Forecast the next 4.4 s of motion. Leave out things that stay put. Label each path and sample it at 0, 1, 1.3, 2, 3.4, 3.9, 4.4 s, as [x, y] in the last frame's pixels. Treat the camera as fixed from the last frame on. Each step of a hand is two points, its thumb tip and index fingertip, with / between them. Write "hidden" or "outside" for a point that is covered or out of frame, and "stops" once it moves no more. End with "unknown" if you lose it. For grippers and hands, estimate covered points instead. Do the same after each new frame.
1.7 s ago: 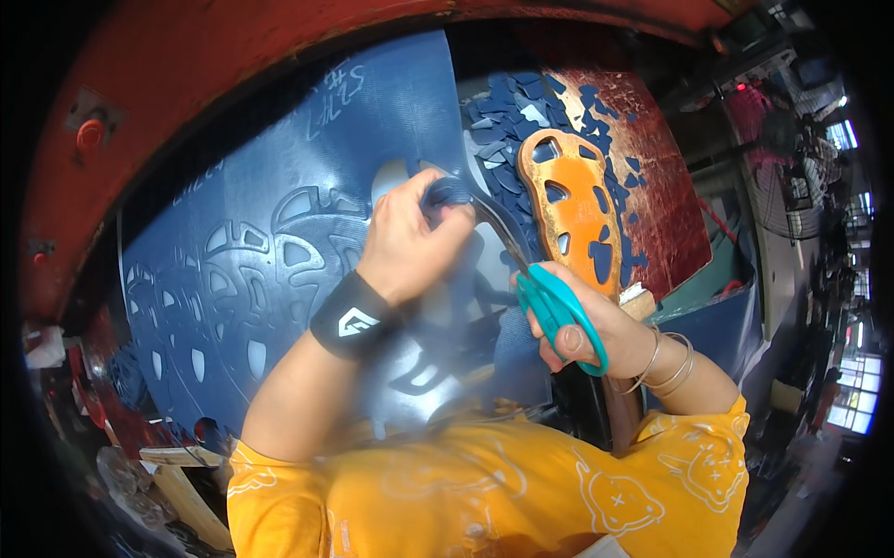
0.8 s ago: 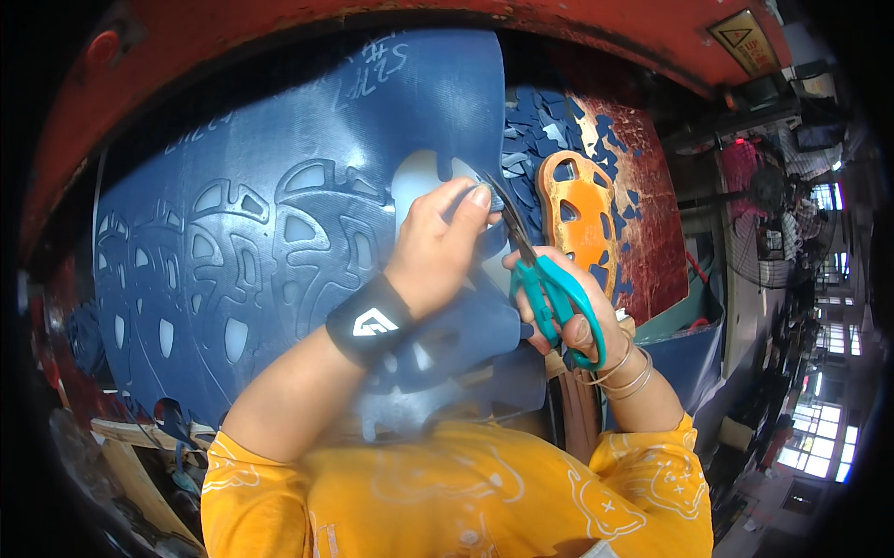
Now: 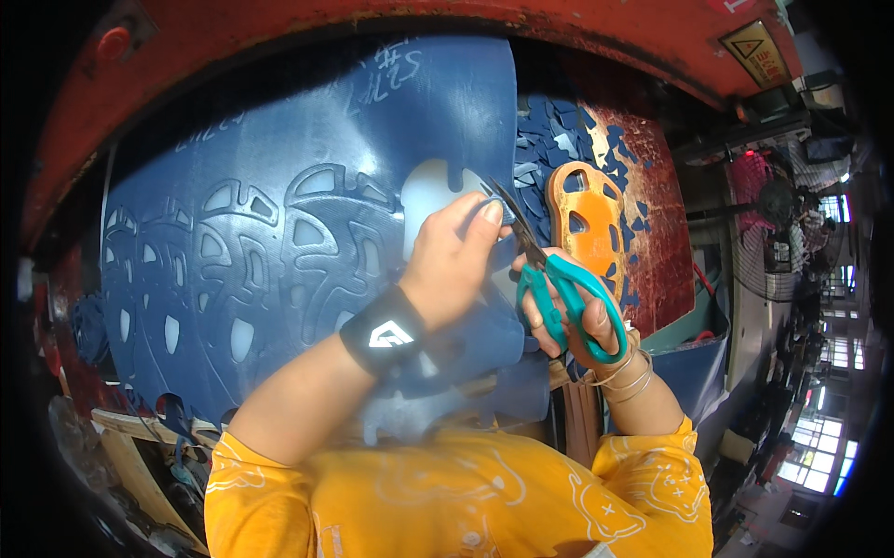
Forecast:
teal-handled scissors: [550, 282] [576, 251] [582, 247] [570, 205] stops
large blue material sheet: [314, 237] [314, 237] [314, 237] [314, 237] [302, 267] [298, 268] [295, 253]
bunch of blue cut-out pieces: [489, 220] [491, 226] [494, 224] [448, 260] [331, 318] [186, 218] [269, 267]
left hand: [499, 209]/[502, 224] [499, 212]/[509, 226] [497, 221]/[504, 239] [433, 249]/[448, 241] [314, 394]/[318, 357] [241, 273]/[252, 218] [306, 372]/[369, 360]
right hand: [591, 305]/[518, 264] [633, 253]/[544, 252] [633, 261]/[549, 244] [459, 292]/[485, 236] [445, 351]/[442, 320] [423, 368]/[439, 346] [426, 383]/[432, 364]

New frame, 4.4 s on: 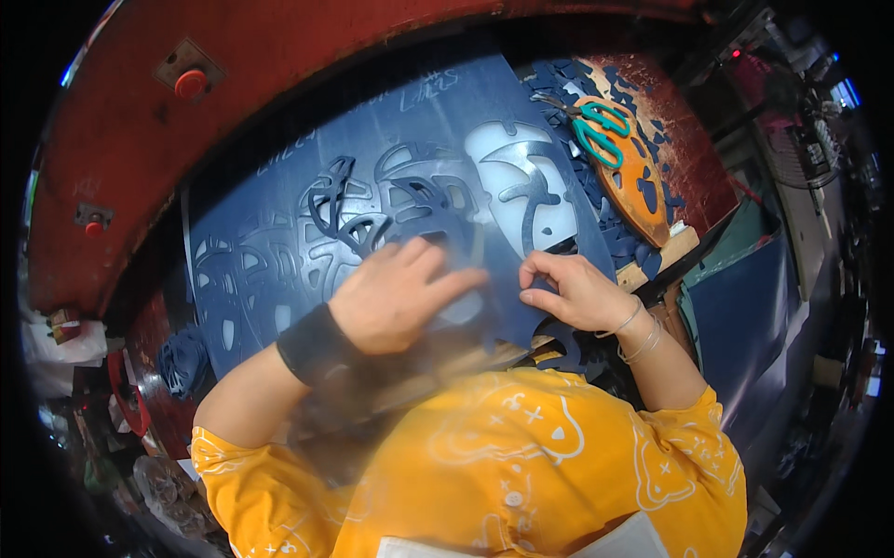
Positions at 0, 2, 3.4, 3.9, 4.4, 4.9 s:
large blue material sheet: [391, 223] [389, 218] [335, 258] [352, 255] [353, 248] [356, 244]
bunch of blue cut-out pieces: [377, 223] [235, 121] [267, 180] [197, 255] [248, 286] [240, 286]
left hand: [421, 312]/[476, 275] [149, 163]/[160, 141] [202, 164]/[226, 139] [242, 315]/[234, 254] [284, 379]/[300, 334] [279, 343]/[273, 310]
right hand: [527, 297]/[528, 281] [495, 253]/[513, 256] [320, 263]/[322, 250] [439, 282]/[444, 276] [381, 316]/[379, 302] [282, 308]/[282, 298]

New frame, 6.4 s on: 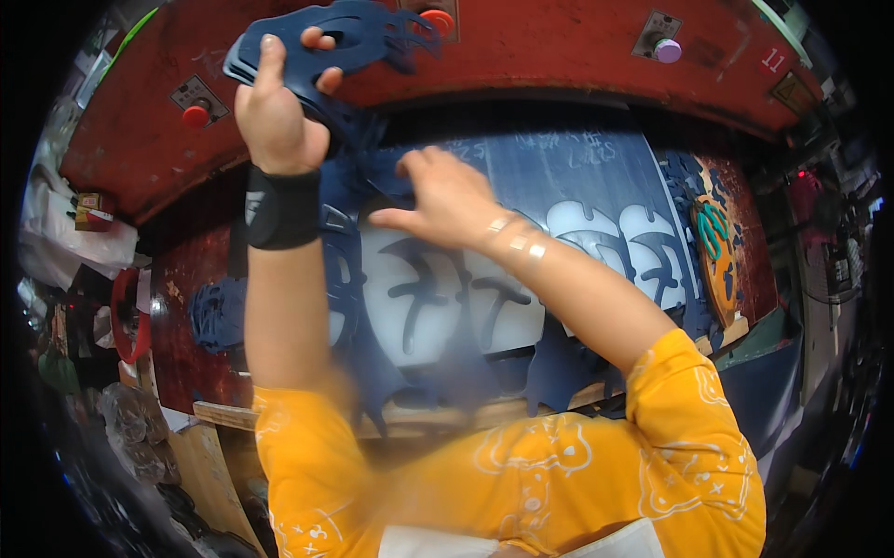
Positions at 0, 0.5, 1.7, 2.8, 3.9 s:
large blue material sheet: [496, 258] [496, 258] [496, 258] [496, 258] [471, 257]
bunch of blue cut-out pieces: [321, 56] [408, 138] [301, 307] [265, 229] [235, 311]
left hand: [261, 44]/[293, 29] [345, 137]/[338, 118] [326, 382]/[348, 341] [228, 233]/[228, 192] [325, 370]/[288, 339]
right hand: [386, 215]/[409, 182] [514, 156]/[514, 148] [411, 322]/[396, 304] [327, 240]/[328, 232] [691, 299]/[699, 269]

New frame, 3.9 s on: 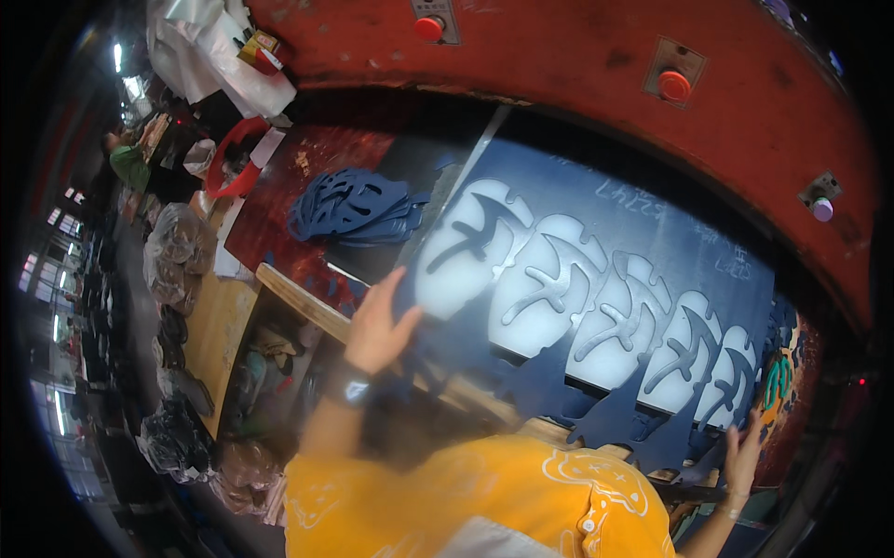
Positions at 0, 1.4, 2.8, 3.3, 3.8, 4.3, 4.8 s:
teal-handled scissors: [777, 377] [795, 406] stops
orange cutting die: [774, 398] [774, 398] [801, 501] [614, 270] [508, 228] [511, 231] [528, 250]
large blue material sheet: [587, 286] [610, 319] [625, 307] [605, 321] stops
left hand: [416, 305]/[399, 260] [482, 256]/[486, 227] [487, 260]/[489, 230] [479, 287]/[477, 258] [477, 292]/[466, 264] [468, 273]/[459, 246] [467, 196]/[472, 175]
right hand: [728, 429]/[748, 407] [779, 408]/[801, 400] [746, 526]/[787, 493] [606, 346]/[626, 286] [520, 293]/[514, 254] [518, 304]/[519, 249] [569, 348]/[589, 277]

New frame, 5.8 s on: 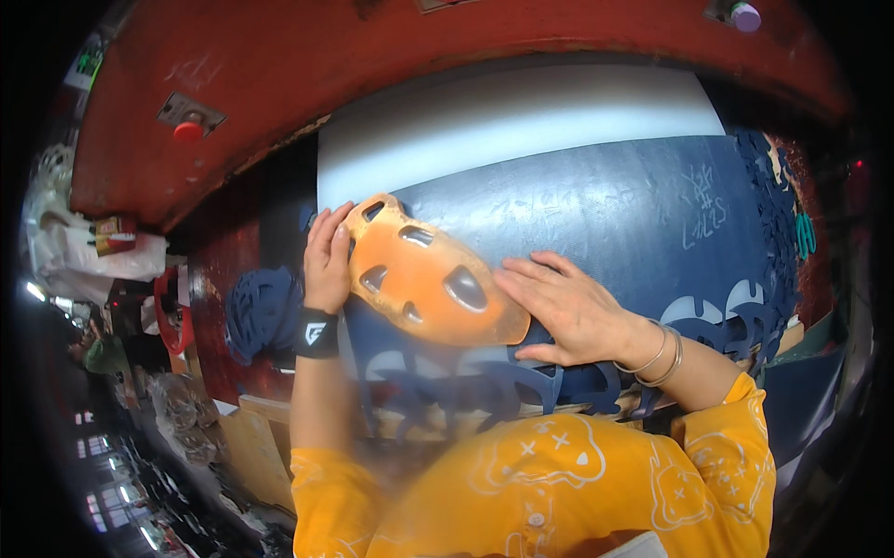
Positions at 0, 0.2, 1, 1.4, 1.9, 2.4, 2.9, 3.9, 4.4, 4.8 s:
orange cutting die: [426, 276] [427, 278] [463, 252] [463, 252] [463, 252] [463, 252] [420, 322] [565, 352] [574, 364] [568, 359]
wood-edged sliding press table: [489, 272] [489, 272] [529, 295] [533, 290] [540, 293] [527, 305] [526, 371] stops
left hand: [340, 228]/[347, 209] [337, 229]/[345, 210] [496, 361]/[485, 363] [497, 324]/[482, 327] [492, 314]/[477, 319] [497, 358]/[483, 362] [416, 415]/[362, 372] [474, 422]/[421, 394] [472, 419]/[437, 382] [482, 382]/[478, 342]
right hand: [521, 355]/[499, 276] [526, 352]/[509, 282] [762, 239]/[804, 213] [843, 270]/[870, 266] [659, 349]/[681, 317] [660, 394]/[677, 354] [453, 407]/[422, 364] [575, 440]/[564, 410] [601, 457]/[628, 397] [616, 446]/[632, 421]

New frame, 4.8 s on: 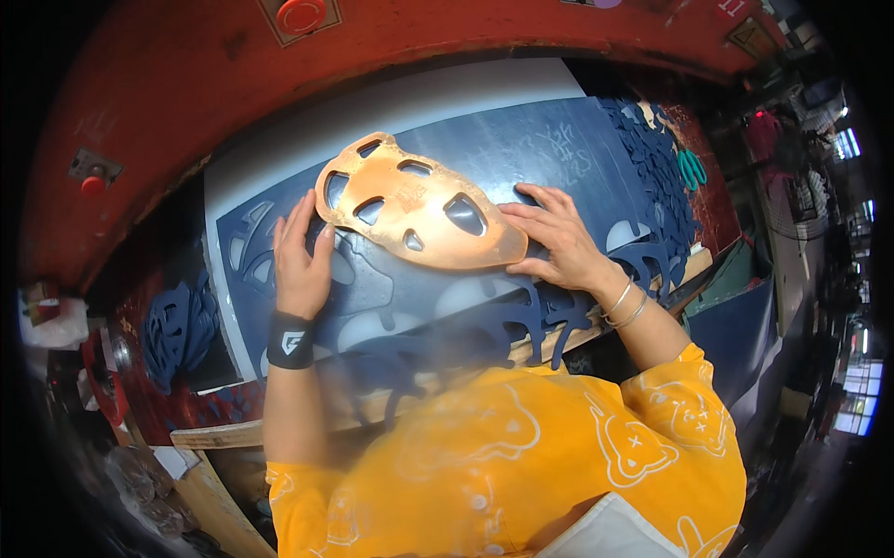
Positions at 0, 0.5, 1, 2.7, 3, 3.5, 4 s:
orange cutting die: [416, 206] [429, 211] [429, 211] [410, 184] [430, 171] [477, 150] [513, 176]
blue cut-out piece: hidden hidden hidden hidden [399, 164] [388, 220] [403, 218]
wood-edged sliding press table: [426, 272] [436, 277] [441, 312] [427, 271] stops
left hand: [327, 230]/[313, 193] [360, 339]/[361, 327] [423, 360]/[412, 369] [446, 278]/[386, 228] [427, 233]/[391, 214] [381, 245]/[361, 263] [381, 247]/[363, 264]
right hand: [511, 267]/[503, 221] [554, 217]/[573, 165] [704, 157]/[747, 139] [430, 229]/[392, 159] [448, 188]/[408, 141] [512, 177]/[467, 121] [554, 233]/[520, 177]

